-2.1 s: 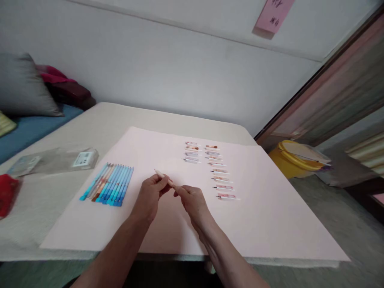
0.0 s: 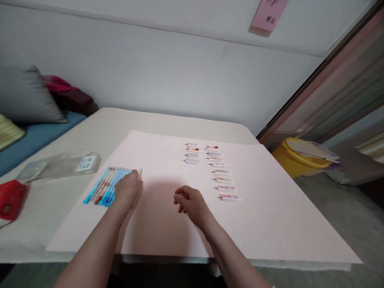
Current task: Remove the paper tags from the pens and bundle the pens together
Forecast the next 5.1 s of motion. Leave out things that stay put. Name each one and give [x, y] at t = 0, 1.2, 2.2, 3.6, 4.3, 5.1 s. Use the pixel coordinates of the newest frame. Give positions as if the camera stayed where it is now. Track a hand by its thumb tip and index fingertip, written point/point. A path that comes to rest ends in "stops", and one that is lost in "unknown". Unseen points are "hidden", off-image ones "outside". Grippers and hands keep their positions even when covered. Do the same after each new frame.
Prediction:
peach pen with brown end: [140, 174] [131, 188] [134, 174] [130, 190] stops
lavender pen grip section: [191, 163] [191, 163] [191, 163] [191, 163] [186, 173] [175, 184]
left hand: [141, 180]/[137, 179] [152, 199]/[151, 194] [135, 188]/[139, 189] [168, 191]/[169, 186] [170, 191]/[171, 187] [175, 184]/[175, 185]
right hand: [176, 196]/[175, 196] [176, 196]/[175, 197] [176, 196]/[174, 198] [193, 173]/[194, 164] [194, 172]/[191, 169] [179, 187]/[179, 188]

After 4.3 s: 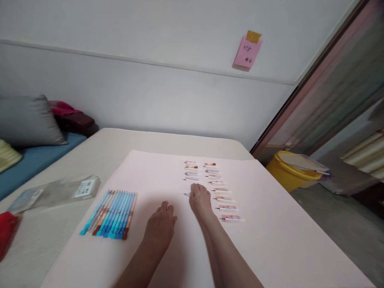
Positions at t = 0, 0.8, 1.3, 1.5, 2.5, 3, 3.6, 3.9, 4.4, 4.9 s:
lavender pen grip section: [187, 194] [178, 208] [175, 207] [174, 207] [159, 201] [163, 202] [168, 203] [166, 203] [165, 206] [162, 203]
thin pen refill: [191, 180] [191, 180] [191, 180] [191, 180] [177, 199] [176, 205] stops
left hand: [173, 215]/[173, 210] [178, 207]/[178, 208] [171, 205]/[172, 204] [172, 205]/[173, 204] [158, 201]/[158, 201] [160, 200]/[162, 199] [170, 200]/[170, 202] [170, 200]/[170, 203] [167, 204]/[166, 204] [164, 201]/[162, 203]
right hand: [195, 193]/[192, 189] [182, 210]/[181, 211] [196, 192]/[196, 185] [196, 192]/[197, 185] [187, 199]/[185, 203] [183, 207]/[181, 210] [178, 206]/[178, 210] [175, 207]/[176, 202] [177, 206]/[179, 193] [193, 183]/[193, 177]

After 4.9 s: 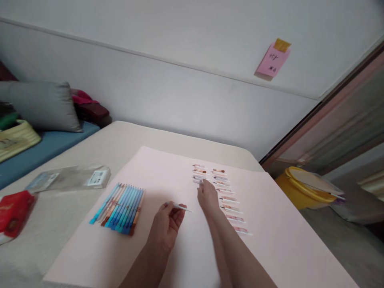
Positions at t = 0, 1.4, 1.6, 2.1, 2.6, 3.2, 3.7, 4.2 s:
lavender pen grip section: [175, 206] [167, 204] [167, 204] [172, 206] [171, 205] [174, 205] [168, 202] [168, 202]
translucent lavender pen barrel: [198, 182] [201, 212] [200, 212] [194, 214] [192, 213] [192, 214] [185, 213] [185, 212]
right hand: [202, 188]/[202, 182] [202, 211]/[199, 213] [200, 212]/[198, 213] [198, 215]/[194, 216] [197, 215]/[194, 216] [197, 215]/[197, 218] [193, 217]/[191, 218] [192, 217]/[190, 218]

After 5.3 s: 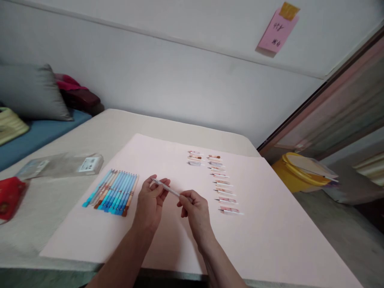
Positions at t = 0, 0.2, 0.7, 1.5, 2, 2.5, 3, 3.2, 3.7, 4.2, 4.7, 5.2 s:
right hand: [180, 196]/[180, 198] [181, 196]/[179, 198] [182, 196]/[182, 201] [181, 197]/[179, 202] [180, 197]/[179, 200] [181, 197]/[180, 199] [181, 197]/[180, 200] [179, 198]/[179, 200] [179, 198]/[179, 200] [180, 198]/[179, 199] [181, 197]/[180, 201] [185, 197]/[175, 191]

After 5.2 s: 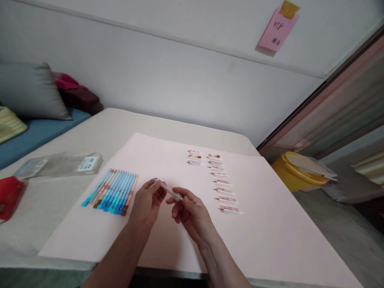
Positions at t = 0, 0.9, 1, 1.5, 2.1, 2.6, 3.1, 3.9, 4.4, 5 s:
lavender pen grip section: [160, 183] [160, 179] [164, 178] [142, 178] [140, 178] [141, 176] [137, 182] stops
translucent lavender pen barrel: [175, 194] [168, 200] [170, 201] hidden hidden hidden [132, 201] stops
lavender pen grip section: [194, 164] [194, 164] [194, 164] [194, 164] [194, 164] [194, 164] [194, 164] [190, 163] [190, 175] [183, 210]
left hand: [162, 182]/[159, 181] [166, 183]/[163, 182] [172, 187]/[170, 185] [139, 189]/[141, 190] [135, 188]/[138, 191] [137, 183]/[137, 187] [160, 187]/[158, 195] [168, 183]/[170, 186] [168, 186]/[166, 183] [168, 188]/[167, 188]
right hand: [184, 196]/[174, 190] [172, 205]/[170, 202] [172, 204]/[171, 201] [179, 200]/[178, 199] [180, 200]/[178, 199] [180, 199]/[178, 198] [183, 195]/[180, 196] [196, 172]/[195, 163] [196, 176]/[194, 177] [190, 204]/[187, 198]

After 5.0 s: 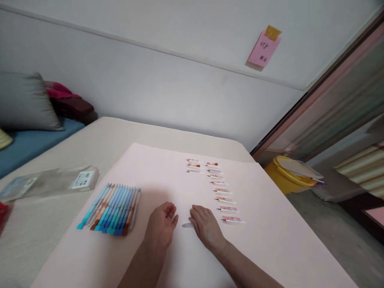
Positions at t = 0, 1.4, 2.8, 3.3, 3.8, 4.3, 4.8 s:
lavender pen grip section: [188, 226] [171, 203] [158, 194] [170, 196] [170, 196] [162, 196] [154, 195]
thin pen refill: [194, 172] [192, 176] [182, 202] [180, 204] [182, 205] [176, 203] [170, 200]
translucent lavender pen barrel: [194, 169] [194, 169] [194, 169] [194, 169] [194, 169] [194, 169] [191, 177]
left hand: [172, 203]/[170, 204] [168, 197]/[167, 197] [156, 190]/[153, 185] [169, 192]/[166, 191] [175, 194]/[175, 197] [166, 195]/[165, 196] [160, 192]/[158, 194]
right hand: [193, 218]/[190, 212] [201, 181]/[199, 179] [200, 209]/[190, 207] [190, 211]/[181, 206] [189, 208]/[183, 207] [193, 193]/[191, 188] [193, 177]/[193, 181]

